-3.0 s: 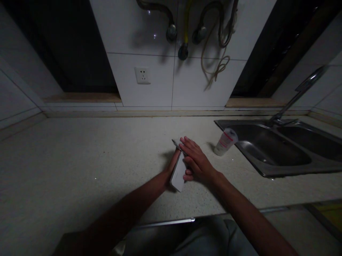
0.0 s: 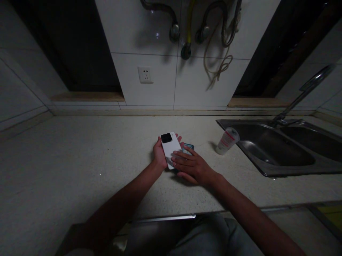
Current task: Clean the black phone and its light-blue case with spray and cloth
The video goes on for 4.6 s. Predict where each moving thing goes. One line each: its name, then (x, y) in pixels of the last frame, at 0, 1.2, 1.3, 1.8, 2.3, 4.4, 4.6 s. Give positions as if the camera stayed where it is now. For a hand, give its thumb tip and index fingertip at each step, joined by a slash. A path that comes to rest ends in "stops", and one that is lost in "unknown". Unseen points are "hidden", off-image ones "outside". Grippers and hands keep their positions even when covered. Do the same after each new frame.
small white cloth: (171, 159) (175, 157) (176, 155) (177, 155) (188, 151) (196, 147) (191, 151)
left hand: (161, 137)/(174, 134) (161, 141)/(175, 137) (160, 141)/(173, 137) (161, 142)/(173, 139) (159, 142)/(171, 139) (168, 137)/(175, 144) (170, 136)/(180, 149)
right hand: (179, 174)/(170, 166) (181, 164)/(176, 161) (183, 163)/(178, 160) (181, 162)/(177, 160) (193, 154)/(193, 154) (197, 149)/(195, 148) (192, 152)/(189, 150)

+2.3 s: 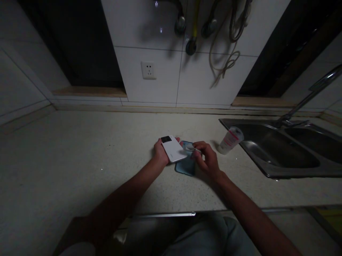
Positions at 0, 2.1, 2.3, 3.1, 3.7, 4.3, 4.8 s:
phone with black screen and white back: (174, 149) (175, 148) (176, 152) (181, 158) (177, 155) (178, 154) (180, 155)
small white cloth: (191, 149) (199, 145) (195, 148) (203, 136) (205, 143) stops
left hand: (161, 139)/(173, 136) (170, 134)/(177, 142) (173, 133)/(182, 146) (177, 134)/(193, 142) (176, 142)/(182, 144) (178, 140)/(180, 140) (180, 142)/(182, 142)
right hand: (196, 152)/(195, 152) (200, 147)/(198, 146) (194, 150)/(192, 148) (204, 139)/(202, 136) (205, 144)/(206, 141) (190, 152)/(192, 147) (191, 150)/(189, 145)

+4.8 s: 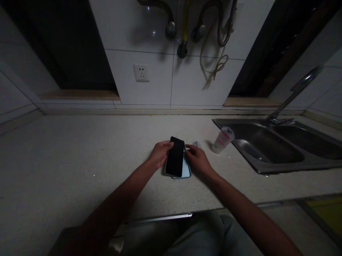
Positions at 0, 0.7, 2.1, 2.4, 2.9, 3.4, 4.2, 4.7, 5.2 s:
phone with black screen and white back: (175, 157) (176, 153) (178, 150) (173, 144) (175, 142) (175, 142) (172, 153) (175, 153) (179, 155)
light-blue phone case: (185, 164) (182, 158) (178, 152) (172, 146) (174, 144) (174, 145) (172, 154) (176, 154) (179, 156)
left hand: (175, 144)/(177, 143) (172, 149)/(167, 133) (171, 137)/(172, 138) (163, 136)/(160, 137) (163, 132)/(161, 136) (164, 133)/(161, 137) (171, 137)/(180, 143) (170, 135)/(179, 143) unknown
right hand: (185, 152)/(183, 146) (181, 151)/(181, 147) (177, 158)/(179, 148) (174, 162)/(180, 149) (179, 155)/(185, 145) (179, 155)/(185, 145) (177, 162)/(174, 158) (179, 157)/(178, 154) (180, 157)/(185, 157)

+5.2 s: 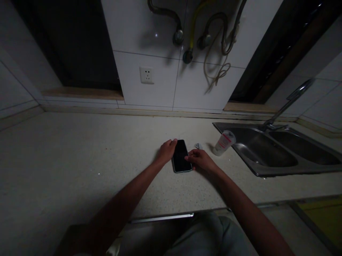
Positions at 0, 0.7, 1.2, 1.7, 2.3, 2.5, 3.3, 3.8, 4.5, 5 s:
phone with black screen and white back: (181, 156) (180, 158) (180, 158) (180, 158) (180, 158) (179, 152) (181, 147) (172, 143) (175, 149) (175, 150)
light-blue phone case: (182, 157) (180, 159) (180, 159) (180, 159) (181, 159) (179, 154) (181, 149) (172, 145) (174, 151) (174, 152)
right hand: (184, 157)/(188, 158) (188, 153)/(190, 158) (199, 150)/(201, 157) (197, 149)/(199, 157) (187, 153)/(186, 150) (187, 154)/(186, 147) (187, 152)/(191, 140) (185, 140)/(183, 138) (187, 141)/(185, 145) (185, 142)/(184, 146)

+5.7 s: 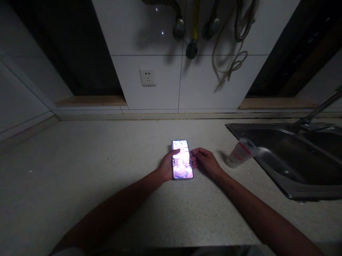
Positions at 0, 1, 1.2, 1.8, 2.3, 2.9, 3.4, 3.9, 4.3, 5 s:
phone with black screen and white back: (182, 159) (181, 161) (181, 160) (176, 156) (180, 161) (180, 154) (179, 156) (182, 151) (182, 152) (180, 153)
light-blue phone case: (182, 161) (181, 163) (181, 162) (176, 158) (180, 162) (179, 156) (179, 158) (186, 148) (185, 148) (181, 150)
left hand: (180, 151)/(190, 152) (181, 149)/(192, 154) (179, 148)/(191, 152) (173, 145)/(183, 147) (180, 149)/(185, 152) (171, 141)/(177, 146) (172, 142)/(177, 147) (187, 151)/(176, 143) (191, 158)/(178, 142) (189, 164)/(177, 138)
right hand: (192, 152)/(191, 155) (193, 152)/(192, 155) (193, 153)/(190, 156) (190, 157)/(189, 161) (187, 170)/(189, 171) (193, 155)/(186, 155) (194, 158)/(185, 157) (191, 159)/(187, 155) (190, 166)/(185, 163) (188, 167)/(183, 160)

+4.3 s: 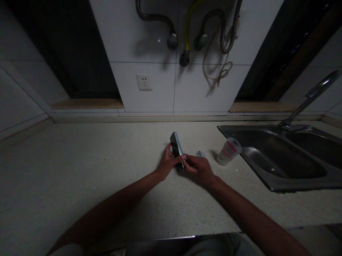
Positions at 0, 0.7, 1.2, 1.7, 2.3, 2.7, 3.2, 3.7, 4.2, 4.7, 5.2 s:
phone with black screen and white back: (176, 151) (174, 153) (172, 156) (174, 161) (165, 156) (160, 154) (159, 154) (158, 158) stops
light-blue phone case: (178, 148) (176, 149) (173, 149) (176, 150) (186, 154) (186, 151) (176, 159) (175, 161) (173, 165) (173, 166) (176, 166)
left hand: (184, 156)/(173, 143) (182, 162)/(171, 139) (179, 162)/(177, 147) (175, 162)/(180, 151) unknown
right hand: (183, 163)/(179, 161) (182, 165)/(177, 159) (182, 169)/(175, 153) (187, 163)/(180, 151) (194, 152)/(192, 145) (195, 151)/(197, 148) (185, 161)/(182, 156) (182, 162)/(180, 163) (180, 167)/(177, 169) (190, 158)/(185, 157) (231, 138)/(242, 131)

